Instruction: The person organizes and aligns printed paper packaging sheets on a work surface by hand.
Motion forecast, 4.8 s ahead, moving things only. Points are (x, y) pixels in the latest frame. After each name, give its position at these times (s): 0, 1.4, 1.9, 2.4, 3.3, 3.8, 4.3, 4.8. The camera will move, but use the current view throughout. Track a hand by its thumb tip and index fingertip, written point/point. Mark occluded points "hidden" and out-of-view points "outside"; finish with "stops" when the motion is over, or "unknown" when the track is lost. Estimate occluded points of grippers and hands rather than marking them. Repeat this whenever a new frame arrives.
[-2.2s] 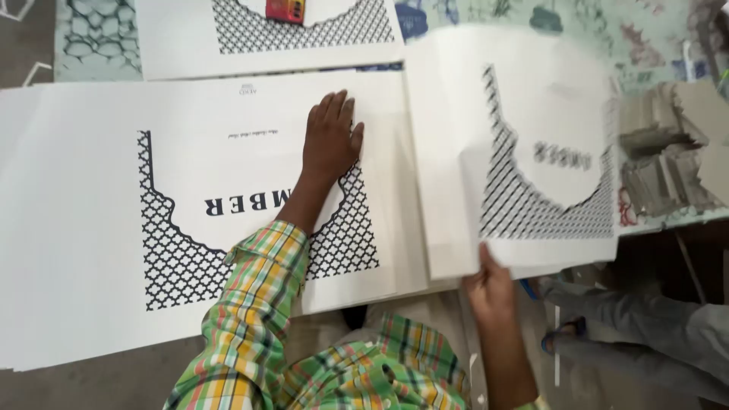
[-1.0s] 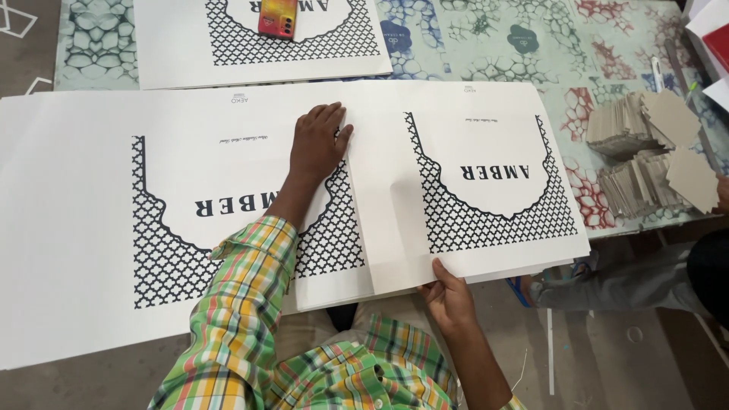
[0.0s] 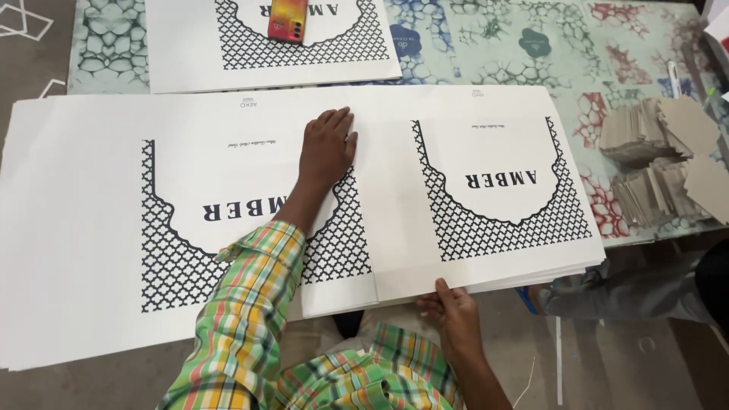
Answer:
white AMBER printed sheet: (474, 188) (465, 179) (463, 179) (459, 176) (464, 179) stops
right hand: (440, 280)/(431, 287) (437, 276)/(432, 292) (441, 287)/(441, 304) (378, 294)/(378, 275) (373, 297)/(375, 280) (375, 300)/(371, 278) stops

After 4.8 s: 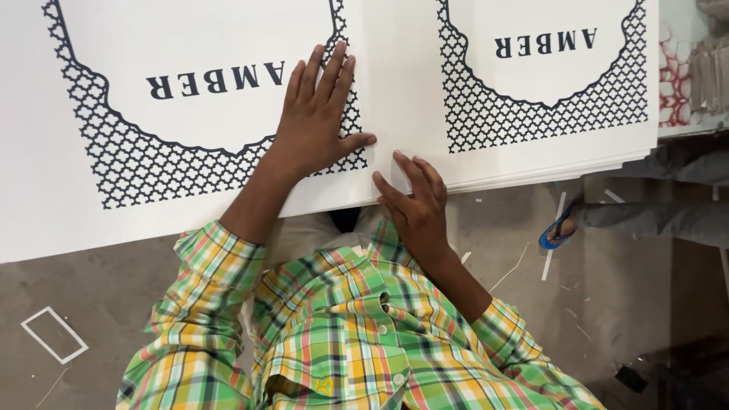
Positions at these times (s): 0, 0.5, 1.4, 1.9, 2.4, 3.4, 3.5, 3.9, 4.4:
white AMBER printed sheet: hidden hidden hidden outside outside outside (176, 17) (155, 116) (144, 114)
left hand: (374, 141)/(348, 58) (376, 148)/(350, 66) outside outside outside unknown
right hand: (382, 198)/(375, 177) (386, 197)/(382, 174) (396, 162)/(402, 169) (392, 162)/(397, 167) (396, 165)/(401, 170) (401, 161)/(408, 164) (405, 165)/(411, 168) (415, 156)/(410, 129) (365, 128)/(380, 89)

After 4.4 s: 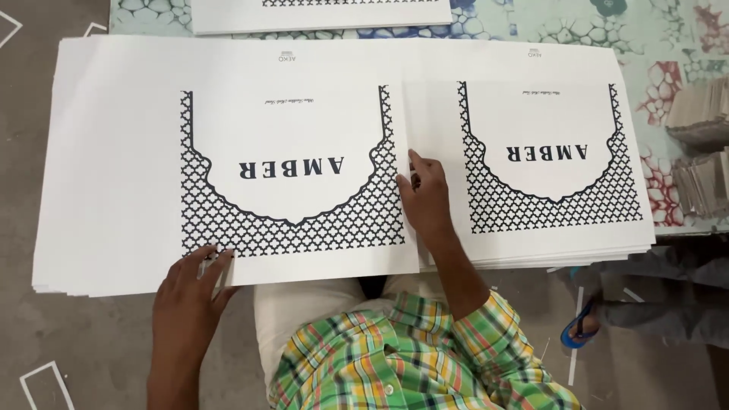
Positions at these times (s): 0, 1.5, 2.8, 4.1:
white AMBER printed sheet: (237, 162) (222, 166) stops
left hand: (233, 290)/(226, 253) (394, 102)/(394, 103) (319, 61)/(314, 46) (341, 61)/(339, 46)
right hand: (398, 179)/(410, 153) (396, 139)/(403, 112) (317, 74)/(319, 50) (311, 75)/(305, 51)

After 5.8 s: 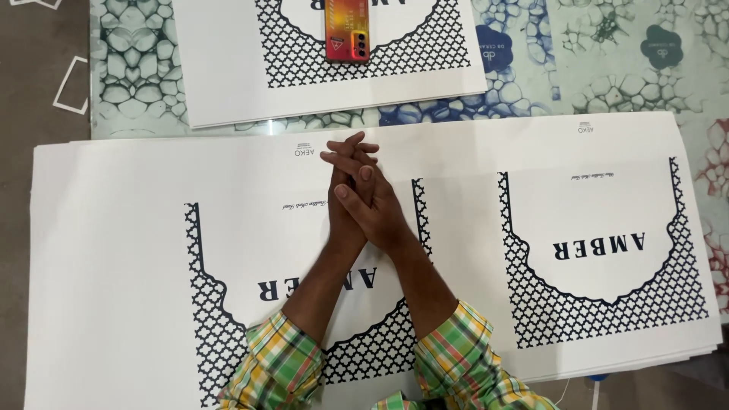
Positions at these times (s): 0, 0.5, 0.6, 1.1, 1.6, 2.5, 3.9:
left hand: (369, 166)/(364, 136) (366, 165)/(360, 134) (366, 165)/(360, 134) (365, 166)/(359, 135) (370, 167)/(363, 135) (372, 166)/(366, 137) (366, 164)/(342, 132)
right hand: (337, 188)/(326, 160) (334, 187)/(322, 159) (334, 187)/(322, 159) (333, 185)/(321, 159) (335, 188)/(325, 160) (339, 189)/(327, 163) (369, 167)/(384, 130)

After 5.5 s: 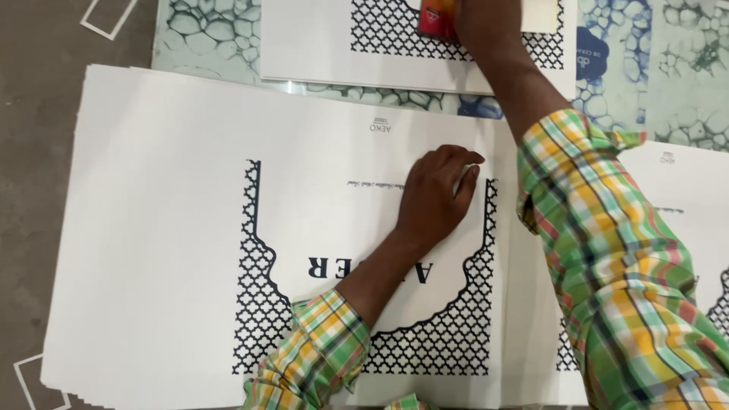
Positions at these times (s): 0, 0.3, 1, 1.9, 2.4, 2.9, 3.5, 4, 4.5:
white AMBER printed sheet: hidden hidden (586, 258) (587, 260) (576, 259) (581, 253) (571, 257) stops
left hand: (473, 168)/(478, 160) (476, 184)/(481, 176) (451, 204)/(464, 171) (448, 194)/(453, 170) (449, 193)/(452, 167) (448, 190)/(454, 164) stops

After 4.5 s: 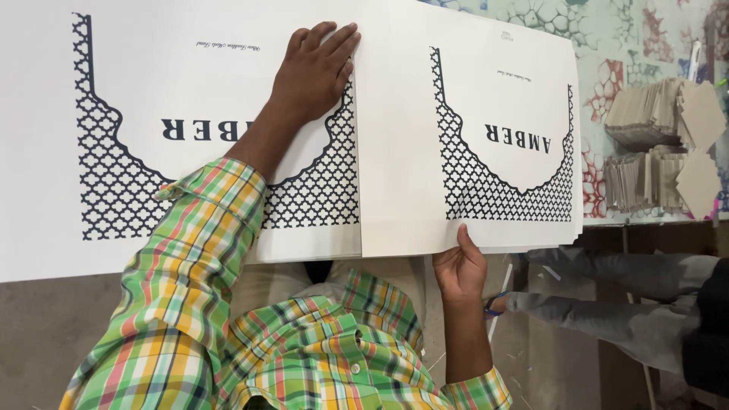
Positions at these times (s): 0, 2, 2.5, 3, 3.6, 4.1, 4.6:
right hand: (465, 229)/(461, 214) (413, 242)/(405, 251) (391, 251)/(396, 248) (363, 247)/(367, 226) (360, 252)/(364, 222) (355, 256)/(362, 227) (360, 261)/(364, 229)

